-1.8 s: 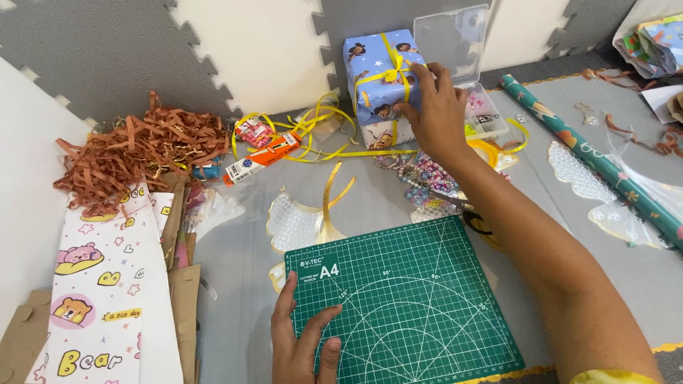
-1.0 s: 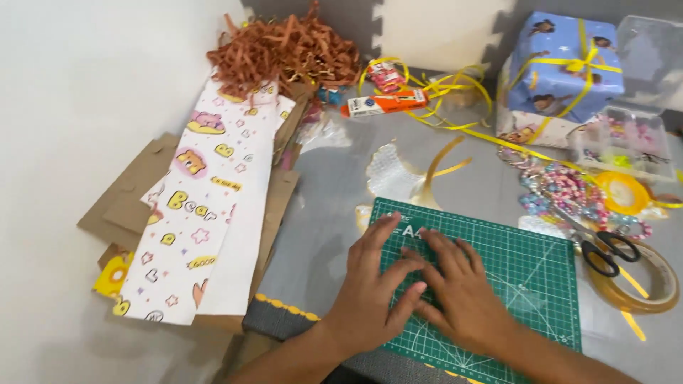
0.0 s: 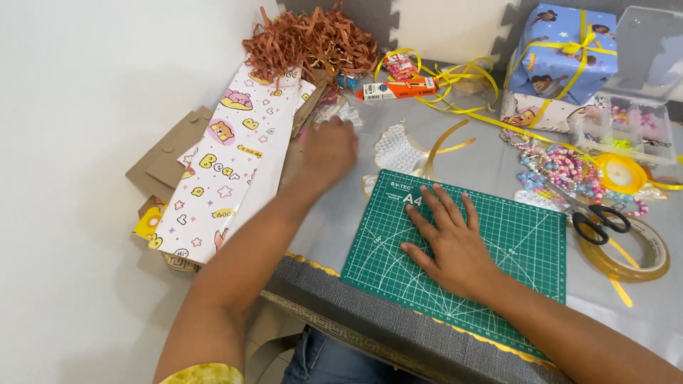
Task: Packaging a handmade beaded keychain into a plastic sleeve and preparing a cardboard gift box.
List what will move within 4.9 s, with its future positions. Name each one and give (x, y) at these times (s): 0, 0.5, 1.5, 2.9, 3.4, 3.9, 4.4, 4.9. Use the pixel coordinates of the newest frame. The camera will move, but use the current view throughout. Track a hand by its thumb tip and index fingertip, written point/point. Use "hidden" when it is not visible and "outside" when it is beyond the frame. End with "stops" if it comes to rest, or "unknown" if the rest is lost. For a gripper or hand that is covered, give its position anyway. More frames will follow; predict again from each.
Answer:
pink key chain backing card: hidden hidden hidden (329, 78) (381, 136) (423, 175) (433, 197) (439, 209)
left hand: (355, 137)/(349, 134) (300, 107)/(297, 96) (308, 118)/(298, 111) (315, 77)/(316, 78) (360, 67)/(431, 113) (427, 143)/(430, 148) (439, 173)/(437, 174) (444, 184)/(445, 185)
right hand: (402, 246)/(407, 212) (405, 244)/(406, 201) (399, 240)/(405, 193) (398, 241)/(401, 198) (419, 214)/(417, 190) (428, 208)/(428, 219) (455, 179)/(451, 178) (446, 180)/(442, 178)

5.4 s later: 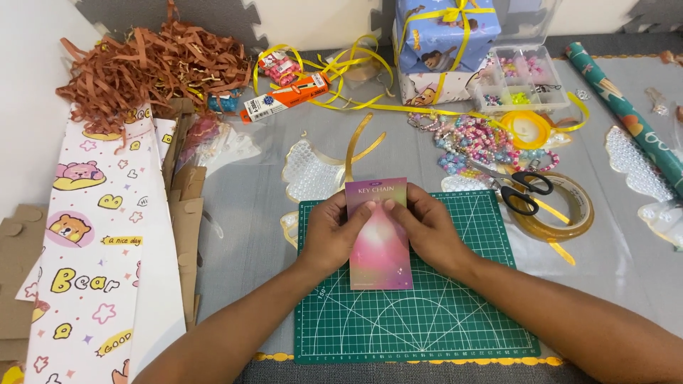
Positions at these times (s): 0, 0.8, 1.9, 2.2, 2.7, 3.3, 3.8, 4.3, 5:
pink key chain backing card: (379, 235) (383, 239) (371, 238) (371, 240) (348, 213) (348, 217) stops
black-handled scissors: (513, 187) (513, 187) (513, 187) (513, 187) (535, 191) (568, 197) (633, 221) stops
left hand: (370, 204)/(374, 205) (371, 207)/(376, 213) (363, 206)/(361, 215) (366, 204)/(365, 218) (340, 177)/(341, 181) (343, 176)/(339, 182) (341, 178)/(340, 178) (343, 178)/(339, 182) (351, 177)/(346, 186)
right hand: (384, 200)/(373, 200) (379, 210)/(377, 207) (375, 209)/(375, 208) (375, 215)/(388, 188) (465, 170)/(477, 155) (561, 188)/(566, 185) (614, 212)/(624, 216) (484, 156)/(481, 143) (517, 122)/(518, 110)

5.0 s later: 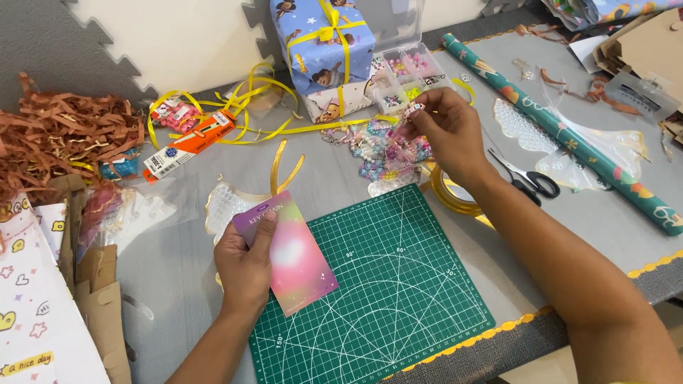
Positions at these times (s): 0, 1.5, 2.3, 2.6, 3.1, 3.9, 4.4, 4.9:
pink key chain backing card: (286, 253) (289, 252) (302, 268) stops
yellow and blue beaded keychain: hidden hidden hidden hidden hidden (374, 152) (358, 156) (354, 188)
pink and white beaded keychain: (407, 123) (373, 123) (340, 149) (324, 163) (321, 169) (326, 174) (306, 163) (265, 137)
left hand: (274, 210)/(273, 220) (271, 217)/(270, 216) (352, 150)/(346, 138) (322, 155)/(326, 153) (322, 156)/(321, 149) (330, 158)/(331, 147) (313, 137)/(317, 136) (279, 118)/(281, 119)
right hand: (415, 116)/(412, 105) (375, 114)/(373, 108) (347, 145)/(341, 140) (393, 130)/(392, 123) (384, 151)/(379, 140) (361, 125)/(359, 128) (354, 142)/(346, 126) (371, 184)/(364, 166)

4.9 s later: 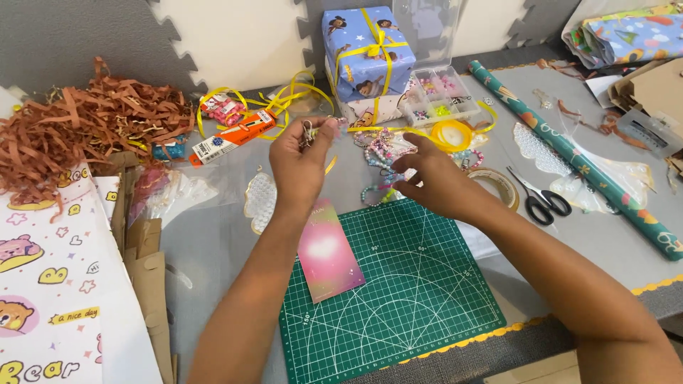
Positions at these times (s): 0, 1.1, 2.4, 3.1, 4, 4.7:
yellow and blue beaded keychain: (384, 190) (383, 186) (511, 149) (534, 135) (506, 161) (471, 172)
pink and white beaded keychain: (318, 134) (356, 190) (364, 170) hidden (352, 178) (352, 178)
left hand: (333, 119)/(334, 120) (368, 166)/(367, 171) (364, 138)/(366, 135) (401, 171)/(398, 143) (364, 142)/(377, 143) (374, 178)/(379, 163)
right hand: (401, 188)/(395, 171) (396, 176)/(387, 163) (525, 78)/(520, 75) (562, 60)/(560, 53) (507, 87)/(498, 89) (456, 110)/(447, 112)

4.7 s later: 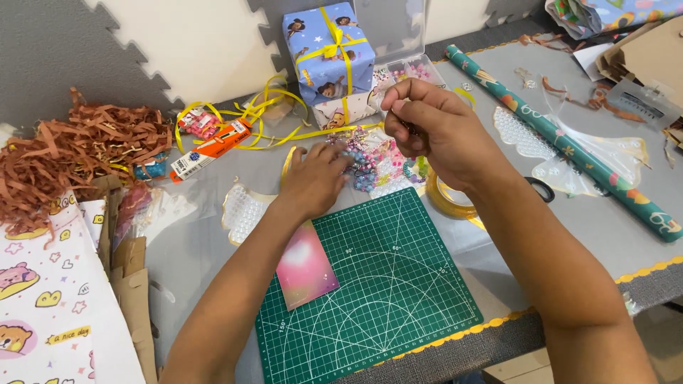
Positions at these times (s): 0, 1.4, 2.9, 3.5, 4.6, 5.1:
pink key chain backing card: (303, 262) (303, 262) (308, 256) (314, 240) (325, 232) (323, 237)
yellow and blue beaded keychain: (418, 167) (321, 243) (324, 250) (332, 242) (337, 249) (335, 249)
left hand: (347, 176)/(353, 160) (308, 223)/(313, 224) (277, 227)/(272, 223) (285, 222)/(280, 223) (311, 237)/(296, 231) (305, 237)/(293, 225)
right hand: (396, 105)/(387, 109) (325, 252)/(319, 217) (326, 239)/(321, 225) (328, 229)/(327, 216) (329, 237)/(328, 223) (333, 237)/(329, 222)

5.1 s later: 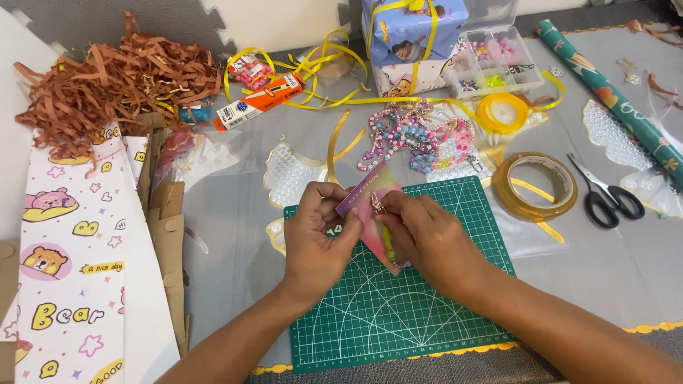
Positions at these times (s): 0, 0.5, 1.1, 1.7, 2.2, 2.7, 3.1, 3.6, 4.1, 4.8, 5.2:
pink key chain backing card: (372, 215) (372, 226) (364, 213) (398, 187) (383, 191) (370, 203) (372, 204) (372, 203) (371, 205) stops
yellow and blue beaded keychain: (385, 231) (381, 245) (366, 235) (384, 210) (383, 213) (374, 226) (375, 227) (376, 227) (377, 228) (372, 230) (372, 232)
bear-print wrapping paper: (83, 286) (83, 286) (83, 286) (83, 286) (83, 286) (71, 296) (79, 298) (94, 297) (62, 301) stops
left hand: (357, 212)/(346, 197) (349, 209)/(342, 194) (335, 198)/(326, 178) (382, 222)/(373, 203) (349, 195)/(343, 191) (182, 214)/(117, 182) (112, 206)/(102, 186) (120, 209)/(102, 188) (192, 183)/(160, 169) (198, 163)/(180, 145) (249, 166)/(248, 165)
right hand: (385, 217)/(385, 201) (383, 220)/(382, 203) (385, 216)/(400, 171) (393, 201)/(391, 200) (379, 210)/(381, 195) (373, 220)/(385, 185) (375, 221)/(386, 189) (377, 221)/(387, 189) (377, 221)/(387, 190) (371, 227)/(383, 194) (371, 229)/(383, 196)

